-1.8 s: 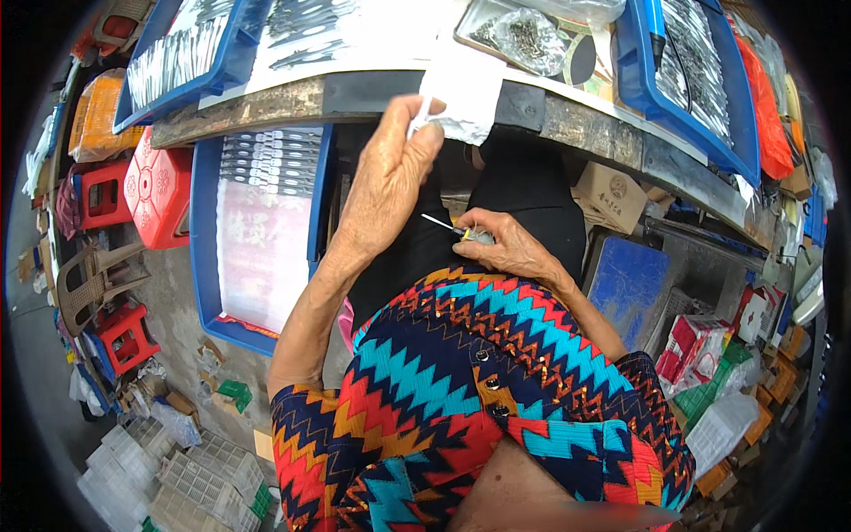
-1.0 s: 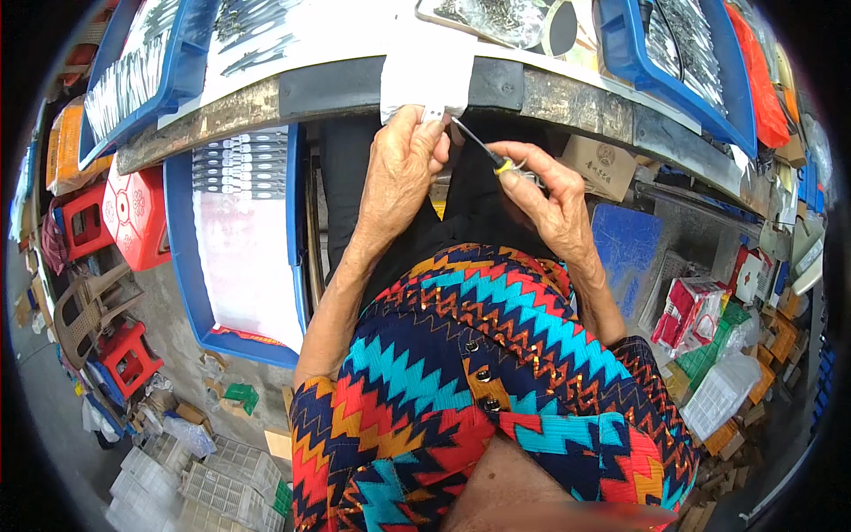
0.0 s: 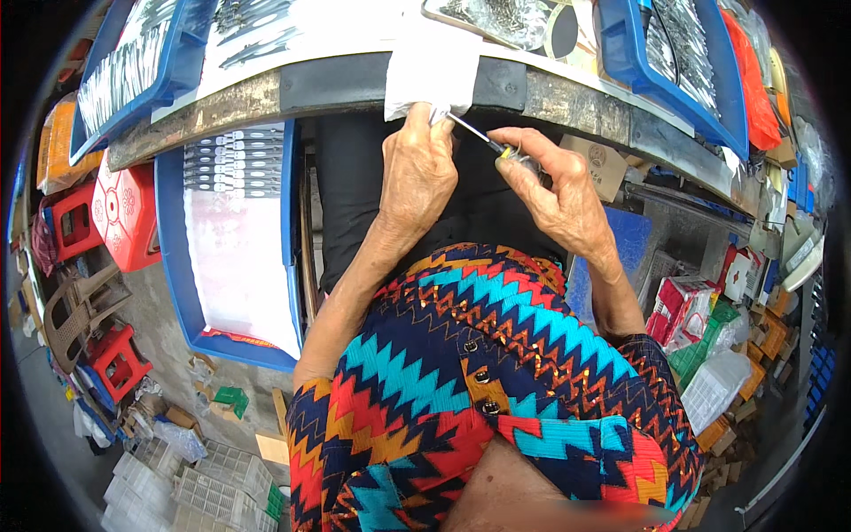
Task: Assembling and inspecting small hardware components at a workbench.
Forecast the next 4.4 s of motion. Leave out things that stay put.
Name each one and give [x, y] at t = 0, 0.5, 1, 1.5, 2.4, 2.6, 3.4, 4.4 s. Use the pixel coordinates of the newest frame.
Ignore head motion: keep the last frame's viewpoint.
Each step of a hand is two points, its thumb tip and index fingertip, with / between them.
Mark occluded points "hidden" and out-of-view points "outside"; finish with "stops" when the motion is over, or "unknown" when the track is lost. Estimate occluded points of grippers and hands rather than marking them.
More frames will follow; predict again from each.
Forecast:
left hand: [444, 116]/[439, 134] [447, 120]/[442, 124] [448, 125]/[441, 122] [442, 122]/[434, 122] [445, 127]/[437, 116] [443, 127]/[437, 116] [439, 117]/[433, 123] [444, 130]/[436, 124]
right hand: [506, 169]/[500, 146] [514, 175]/[489, 131] [507, 173]/[486, 139] [508, 158]/[482, 138] [499, 159]/[487, 151] [506, 152]/[485, 147] [486, 167]/[474, 142] [500, 179]/[479, 141]

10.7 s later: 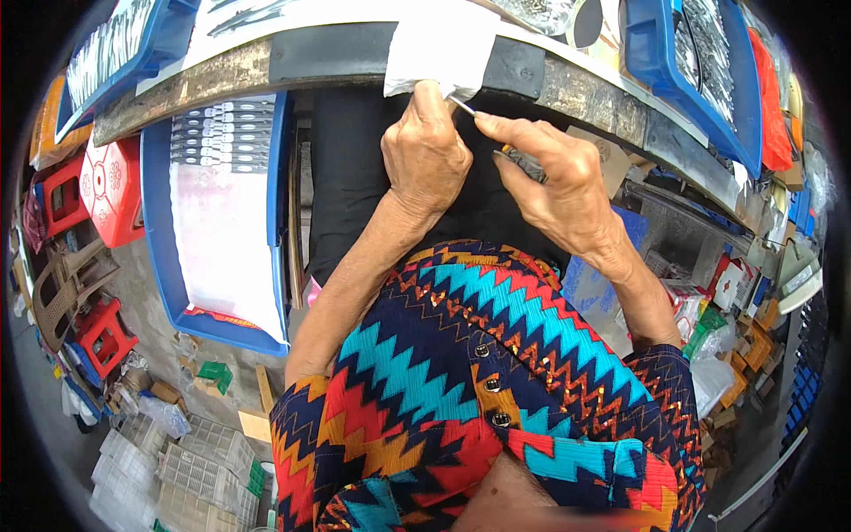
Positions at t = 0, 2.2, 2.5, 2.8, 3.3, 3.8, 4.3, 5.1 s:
screwdriver with gray wrapped handle: [508, 149] [478, 166] [479, 166] [480, 167] [483, 166] [483, 169] [482, 171] [467, 186]
slim silver metal handle: [445, 94] [201, 187] [206, 194] [199, 178] [198, 165] [201, 162] [201, 162] hidden
left hand: [447, 102]/[439, 94] [190, 220]/[196, 213] [203, 204]/[204, 197] [207, 178]/[200, 178] [210, 159]/[203, 170] [209, 160]/[208, 163] [215, 166]/[208, 165] [201, 101]/[192, 89]
right hand: [508, 158]/[487, 120] [466, 177]/[466, 170] unknown

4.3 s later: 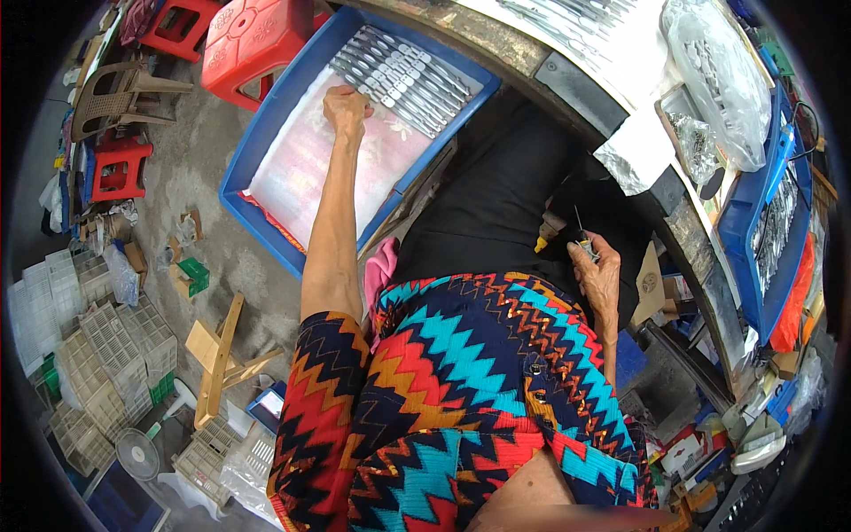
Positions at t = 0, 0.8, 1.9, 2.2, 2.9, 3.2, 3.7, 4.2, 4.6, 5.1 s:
screwdriver with gray wrapped handle: [585, 243] [570, 248] [575, 251] [590, 256] [633, 247] [636, 236] [641, 239] [644, 234] [643, 239] [632, 235]
slim silver metal handle: hidden hidden hidden [626, 166] [617, 174] [615, 172] [618, 175] [617, 177] [612, 182] [612, 173]
left hand: [363, 95]/[355, 89] [453, 38]/[452, 22] [584, 21]/[619, 24] [631, 173]/[623, 166] [620, 178]/[614, 190] [619, 179]/[609, 192] [621, 179]/[609, 183] [615, 186]/[612, 181] [608, 190]/[608, 183] [609, 182]/[607, 177]
right hand: [575, 247]/[574, 239] [564, 255]/[571, 241] [567, 260]/[571, 243] [582, 261]/[585, 250] [623, 261]/[630, 235] [627, 249]/[636, 222] [632, 251]/[647, 223] [633, 258]/[642, 222] [637, 245]/[644, 220] [622, 245]/[637, 220]

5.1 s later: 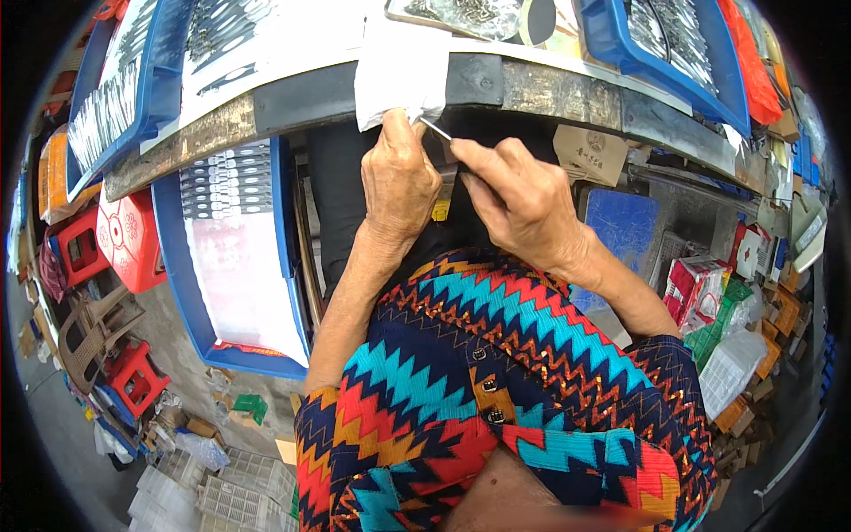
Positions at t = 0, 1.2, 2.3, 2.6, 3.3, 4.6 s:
left hand: [419, 126]/[412, 123] [414, 122]/[407, 118] [415, 136]/[412, 134] [414, 143]/[413, 134] [411, 132]/[406, 125] [423, 125]/[411, 125]

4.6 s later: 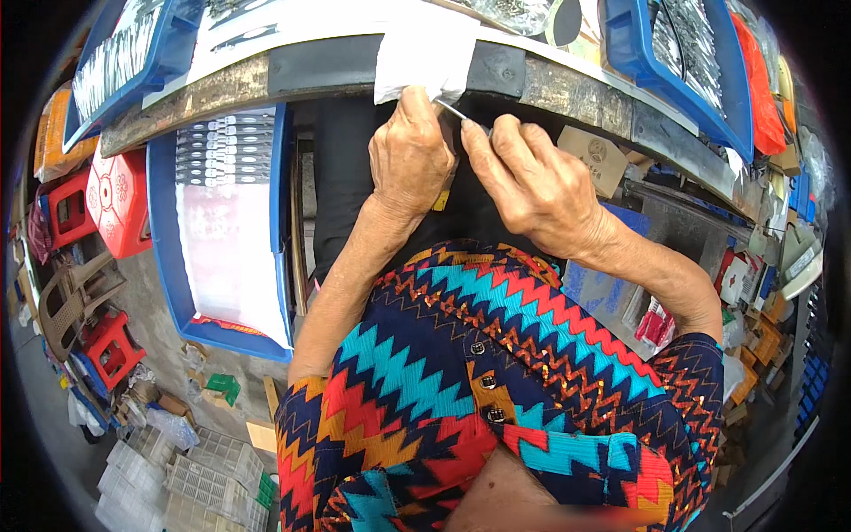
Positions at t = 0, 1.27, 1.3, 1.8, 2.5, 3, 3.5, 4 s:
screwdriver with gray wrapped handle: [488, 136] [485, 142] [487, 144] [497, 150] [488, 146] [484, 146] [496, 162] [496, 149]
right hand: [493, 160]/[484, 124] [481, 156]/[477, 136] [480, 155]/[478, 134] [481, 144]/[474, 131] [479, 165]/[468, 127] [471, 152]/[471, 128] [475, 141]/[470, 127] [486, 129]/[471, 115]

